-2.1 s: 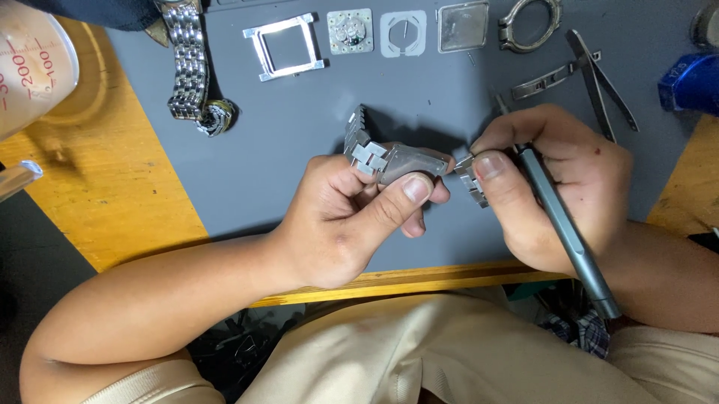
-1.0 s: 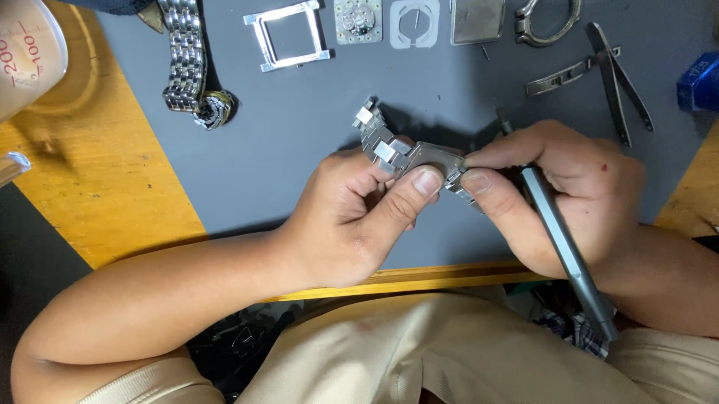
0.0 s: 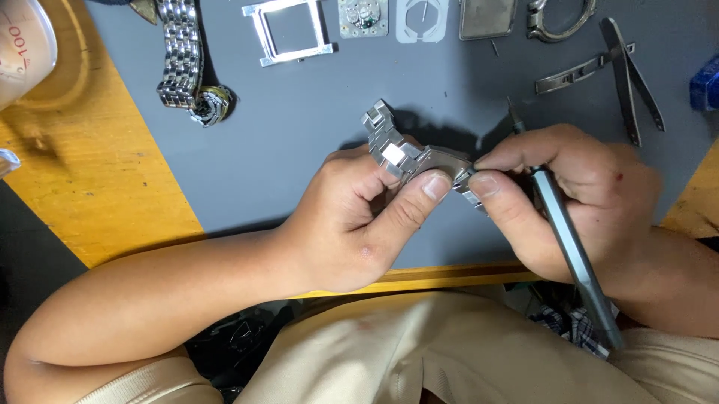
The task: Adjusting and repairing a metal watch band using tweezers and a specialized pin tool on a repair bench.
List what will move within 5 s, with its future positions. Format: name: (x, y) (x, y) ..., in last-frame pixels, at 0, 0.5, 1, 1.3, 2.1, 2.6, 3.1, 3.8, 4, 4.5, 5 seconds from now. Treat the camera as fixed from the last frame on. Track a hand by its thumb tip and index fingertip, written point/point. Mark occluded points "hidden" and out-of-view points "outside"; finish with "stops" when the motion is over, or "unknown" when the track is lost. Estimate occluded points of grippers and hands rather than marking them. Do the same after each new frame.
steel watch case back with attached band half: (416, 159) (418, 159) (418, 159) (417, 162) (417, 171) (421, 176) (447, 205) (469, 212) (475, 253) (459, 223) (447, 195)
gray pen-shaped pin tool: (565, 231) (555, 235) (549, 236) (551, 238) (553, 241) (549, 239) (552, 272) (588, 261) (565, 273) (569, 264) (594, 244)
left hand: (437, 181)/(410, 212) (437, 181)/(432, 205) (438, 184)/(417, 214) (440, 188)/(463, 178) (451, 193)/(418, 230) (456, 200)/(478, 197) (477, 231)/(454, 259) (510, 385)/(421, 355) (514, 311)/(526, 234) (481, 249)/(438, 236) (462, 214)/(427, 221)
right hand: (476, 174)/(489, 159) (473, 177)/(490, 162) (471, 181)/(487, 164) (469, 178)/(487, 163) (464, 187)/(483, 175) (473, 188)/(477, 153) (494, 224)/(496, 200) (501, 218)/(505, 201) (489, 230)/(497, 212) (485, 219)/(501, 190) (484, 187)/(505, 178)

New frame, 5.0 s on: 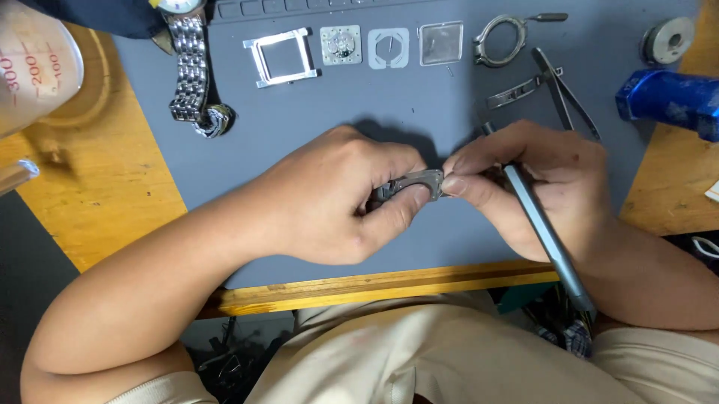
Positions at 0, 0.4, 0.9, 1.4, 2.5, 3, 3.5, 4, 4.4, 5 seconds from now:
steel watch case back with attached band half: (411, 183) (411, 181) (412, 189) (409, 186) (400, 177) stops
loose steel watch band half: hidden hidden hidden (467, 160) (435, 133) stops
gray pen-shaped pin tool: (538, 222) (520, 217) (493, 218) (566, 237) (520, 257) (513, 255) (516, 259) (523, 257) (520, 257) (515, 258)
left hand: (424, 198)/(396, 208) (430, 198)/(400, 192) (436, 180)/(425, 180) (434, 179)/(435, 167) (428, 172)/(429, 167) (428, 172)/(429, 167) (428, 174)/(430, 162) stops
right hand: (446, 180)/(462, 171) (444, 172)/(456, 169) (448, 206)/(461, 181) (512, 192)/(499, 152) (456, 223)/(472, 205) (455, 228)/(468, 204) (450, 221)/(462, 207) (454, 226)/(468, 208) (456, 230)/(464, 207) (456, 231)/(461, 209)

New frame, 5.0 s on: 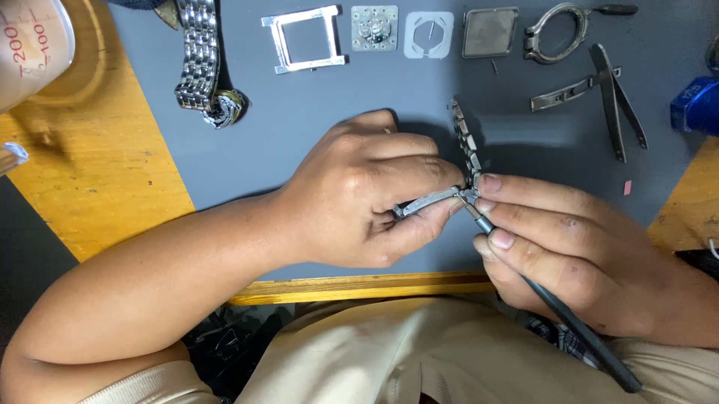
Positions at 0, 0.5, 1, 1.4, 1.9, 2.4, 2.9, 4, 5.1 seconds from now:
steel watch case back with attached band half: (427, 201) (427, 204) (427, 209) (434, 214) (436, 227) (433, 219) (432, 215) (448, 199) (436, 201)
loose steel watch band half: (466, 147) (462, 146) (458, 152) (466, 151) (475, 154) hidden hidden (494, 207) (492, 208)
gray pen-shaped pin tool: (550, 299) (544, 303) (548, 310) (563, 308) (534, 251) (522, 251) (510, 243) (519, 235) (520, 241)
left hand: (458, 198)/(460, 185) (456, 201)/(458, 188) (451, 205)/(451, 188) (457, 209)/(457, 190) (460, 220)/(455, 218) (462, 219)/(460, 210) (454, 213)/(441, 205) (464, 207)/(422, 198) (452, 212)/(419, 201)
right hand: (482, 257)/(494, 238) (480, 250)/(491, 237) (468, 246)/(486, 240) (480, 248)/(498, 239) (465, 225)/(477, 210) (477, 207)/(500, 210) (472, 211)/(471, 197) (464, 202)/(473, 183) (461, 202)/(472, 180)

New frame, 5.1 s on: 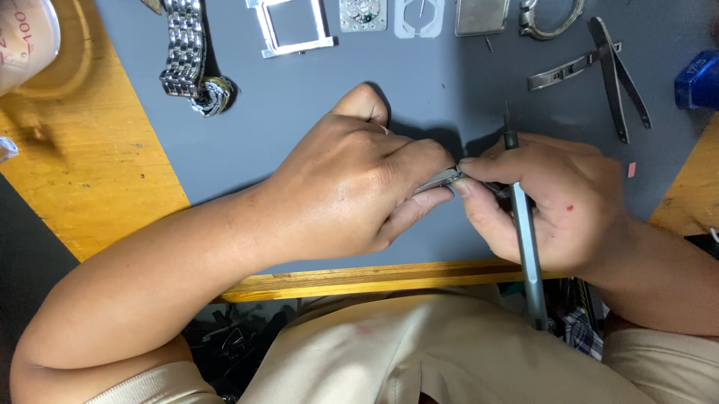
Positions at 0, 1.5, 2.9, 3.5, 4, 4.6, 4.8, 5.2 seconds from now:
steel watch case back with attached band half: (436, 181) (445, 187) (441, 184) (431, 189) (428, 192) stops
loose steel watch band half: (494, 189) (506, 190) hidden (470, 191) (468, 192) (465, 192) (463, 196) (461, 199)
left hand: (452, 191)/(418, 181) (459, 202)/(441, 184) (459, 202)/(440, 182) (454, 214)/(432, 173) (448, 214)/(426, 181) stops
right hand: (462, 184)/(472, 160) (476, 181)/(478, 169) (476, 179)/(475, 176) (476, 192)/(481, 181) (475, 193)/(472, 194) (476, 191)/(472, 194) (478, 193)/(471, 194) (471, 192)/(471, 195)

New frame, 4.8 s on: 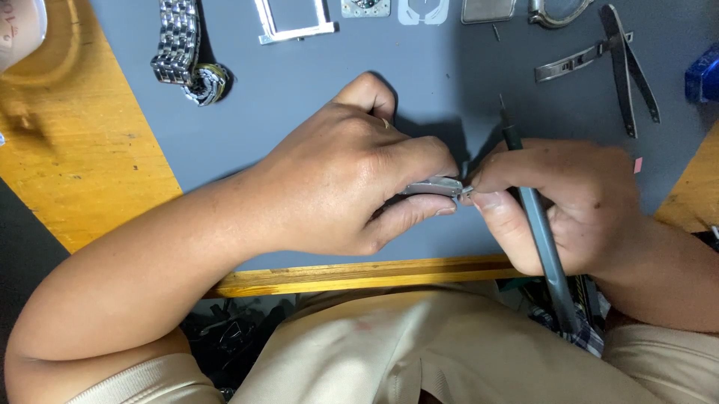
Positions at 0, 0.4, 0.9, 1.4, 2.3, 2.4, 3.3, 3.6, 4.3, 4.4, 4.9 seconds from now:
steel watch case back with attached band half: (431, 187) (430, 188) (428, 188) (429, 188) (440, 187) (441, 186) (442, 187) (442, 186) (443, 189) (445, 189) (466, 181)
gray pen-shaped pin tool: (537, 220) (530, 220) (508, 219) (504, 218) (491, 211) (490, 211) (492, 214) (492, 217) (483, 216) (484, 217) (503, 205)
left hand: (451, 207)/(428, 183) (450, 211)/(430, 182) (447, 210)/(417, 187) (447, 209)/(417, 186) (453, 200)/(421, 187) (452, 199)/(417, 187) (460, 188)/(438, 192) (455, 196)/(435, 190) (457, 196)/(424, 198) (460, 192)/(414, 196) (476, 172)/(464, 164)
right hand: (482, 189)/(474, 190) (475, 188)/(475, 191) (477, 181)/(465, 191) (467, 191)/(460, 193) (464, 189)/(469, 199) (468, 196)/(471, 198) (492, 182)/(475, 176) (488, 180)/(473, 179) (486, 180)/(467, 186) (485, 182)/(467, 183) (492, 173)/(483, 174)

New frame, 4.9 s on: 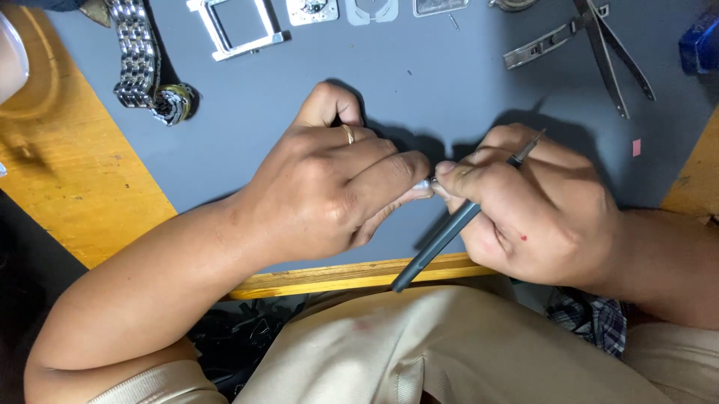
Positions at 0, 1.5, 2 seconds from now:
steel watch case back with attached band half: (420, 185) (405, 184) (389, 170)
loose steel watch band half: hidden (430, 179) (458, 156)
gray pen-shaped pin tool: (469, 206) (464, 210) (452, 191)
left hand: (427, 177)/(420, 167) (419, 199)/(396, 180) (342, 160)/(370, 153)
right hand: (455, 173)/(447, 174) (438, 182)/(437, 161) (474, 156)/(471, 150)

